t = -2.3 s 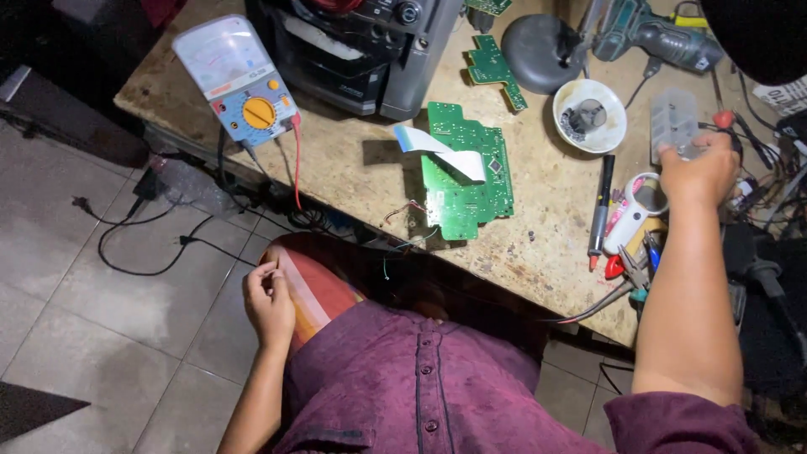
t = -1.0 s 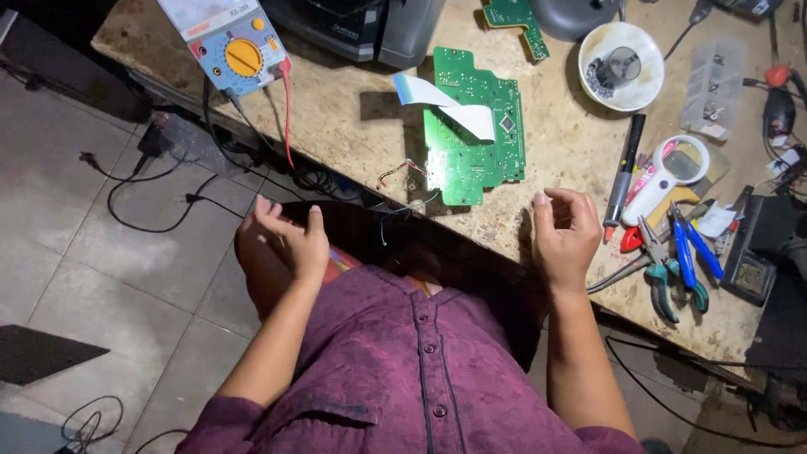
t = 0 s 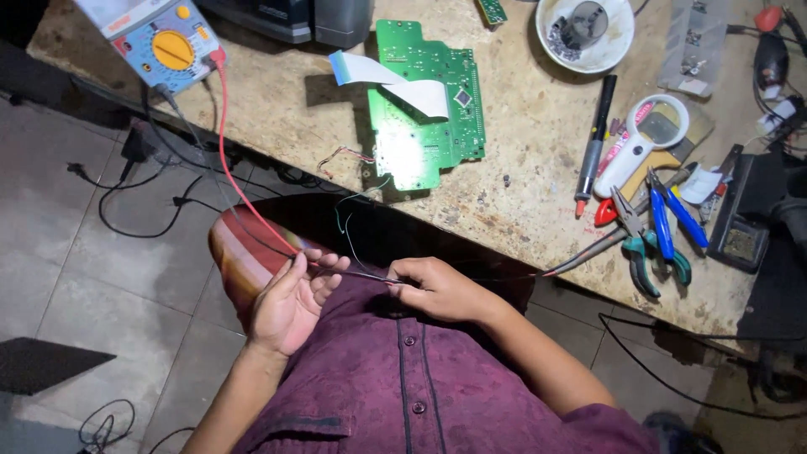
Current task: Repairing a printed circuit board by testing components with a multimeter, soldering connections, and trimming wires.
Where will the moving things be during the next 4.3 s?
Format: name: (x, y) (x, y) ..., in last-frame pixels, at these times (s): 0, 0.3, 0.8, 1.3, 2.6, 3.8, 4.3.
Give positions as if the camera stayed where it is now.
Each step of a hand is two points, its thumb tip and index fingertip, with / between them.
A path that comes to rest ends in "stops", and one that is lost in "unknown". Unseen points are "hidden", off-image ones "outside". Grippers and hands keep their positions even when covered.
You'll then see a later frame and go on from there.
test probe with red lead: (588, 253) (596, 244) (628, 234) (712, 220) (586, 269) (491, 197) (481, 200)
test probe with black lead: (583, 250) (592, 235) (654, 228) (742, 217) (489, 242) (333, 209) (326, 203)
left hand: (298, 255)/(317, 252) (252, 247)/(268, 244) (250, 242)/(264, 239) (240, 230)/(253, 225) (410, 267)/(402, 222) (367, 195)/(366, 192) (360, 190)/(361, 189)
right hand: (390, 290)/(395, 292) (470, 289)/(458, 272) (635, 168)/(640, 161) (751, 168)/(764, 147) (546, 271)/(516, 235) (453, 177)/(454, 162) (436, 185)/(437, 171)

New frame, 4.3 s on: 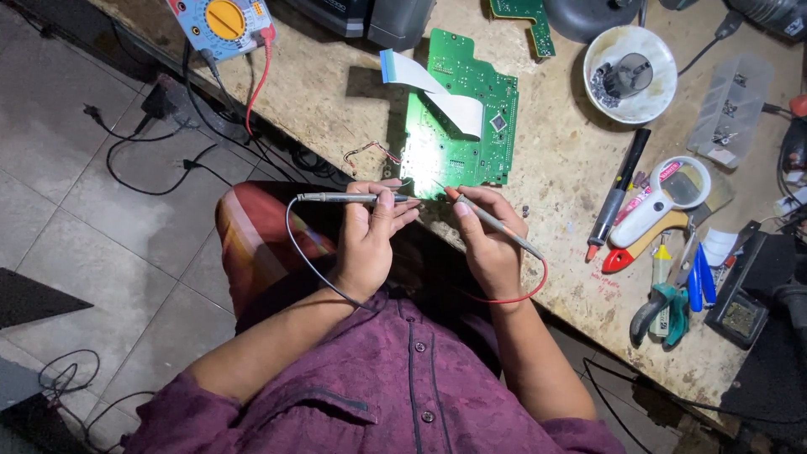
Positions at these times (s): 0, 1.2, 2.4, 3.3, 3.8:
right hand: (457, 202)/(461, 188) (438, 203)/(442, 198) (437, 200)/(440, 196) (441, 200)/(444, 196) (453, 201)/(455, 200)

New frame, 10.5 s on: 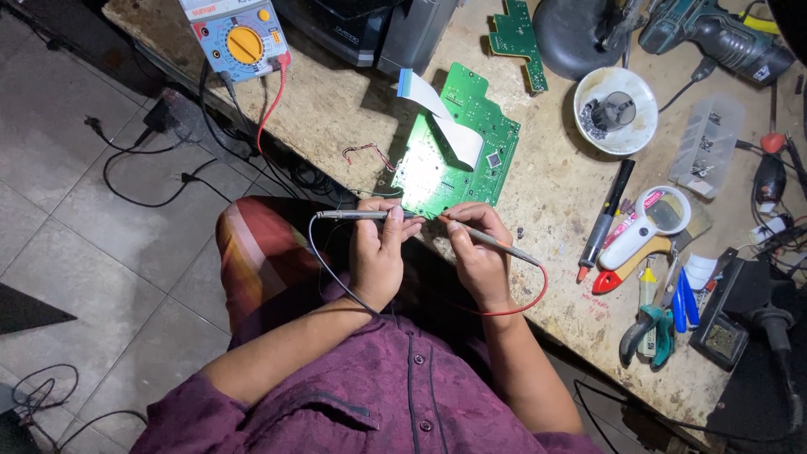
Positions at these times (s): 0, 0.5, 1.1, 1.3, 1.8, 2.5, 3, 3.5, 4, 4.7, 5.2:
analog multimeter with orange dial: (235, 23) (235, 23) (235, 23) (235, 23) (235, 23) (235, 23) (235, 23) (235, 23) (235, 23) (235, 23) (198, 26)
test probe with red lead: (492, 241) (493, 242) (498, 245) (498, 246) (498, 245) (498, 245) (498, 246) (496, 292) (471, 354) (685, 341) outside
test probe with black lead: (361, 214) (359, 215) (372, 216) (372, 217) (372, 216) (371, 217) (371, 217) (350, 237) (456, 314) (707, 314) (691, 422)
left hand: (393, 210)/(393, 207) (392, 211)/(392, 206) (404, 212)/(402, 208) (404, 213)/(403, 210) (404, 213)/(404, 209) (402, 212)/(402, 208) (402, 212)/(402, 208) (385, 231)/(386, 231) (455, 302)/(468, 281) (203, 39)/(161, 22) (150, 19)/(156, 9)
right hand: (449, 221)/(453, 219) (453, 219)/(457, 218) (459, 220)/(463, 222) (459, 221)/(463, 222) (458, 221)/(462, 223) (458, 221)/(461, 223) (457, 222)/(461, 222) (472, 246)/(469, 229) (435, 317)/(449, 288) (701, 311)/(718, 307) (675, 416)/(675, 401)

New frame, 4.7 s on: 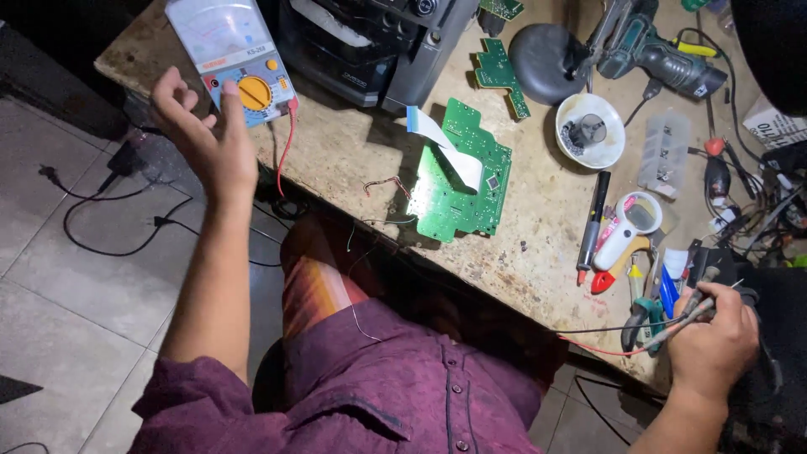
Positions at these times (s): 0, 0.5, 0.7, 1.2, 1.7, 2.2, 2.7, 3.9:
analog multimeter with orange dial: (233, 61) (210, 75) (233, 178) (615, 351) (784, 354) (769, 195) (740, 170) (799, 185)
test probe with red lead: (681, 323) (701, 448) outside (606, 433) hidden hidden hidden hidden
test probe with black lead: (696, 296) (704, 394) outside hidden hidden hidden hidden hidden
left hand: (230, 90)/(187, 76) (168, 73)/(168, 62) (205, 171)/(206, 138) (606, 328)/(606, 291) (795, 384)/(767, 289) (496, 290)/(493, 266) (383, 263)/(378, 247) (324, 97)/(303, 77)
right hand: (690, 294)/(704, 289) (690, 391)/(687, 378) outside (646, 440)/(656, 388) outside outside/(779, 173) (806, 135)/(781, 140) outside

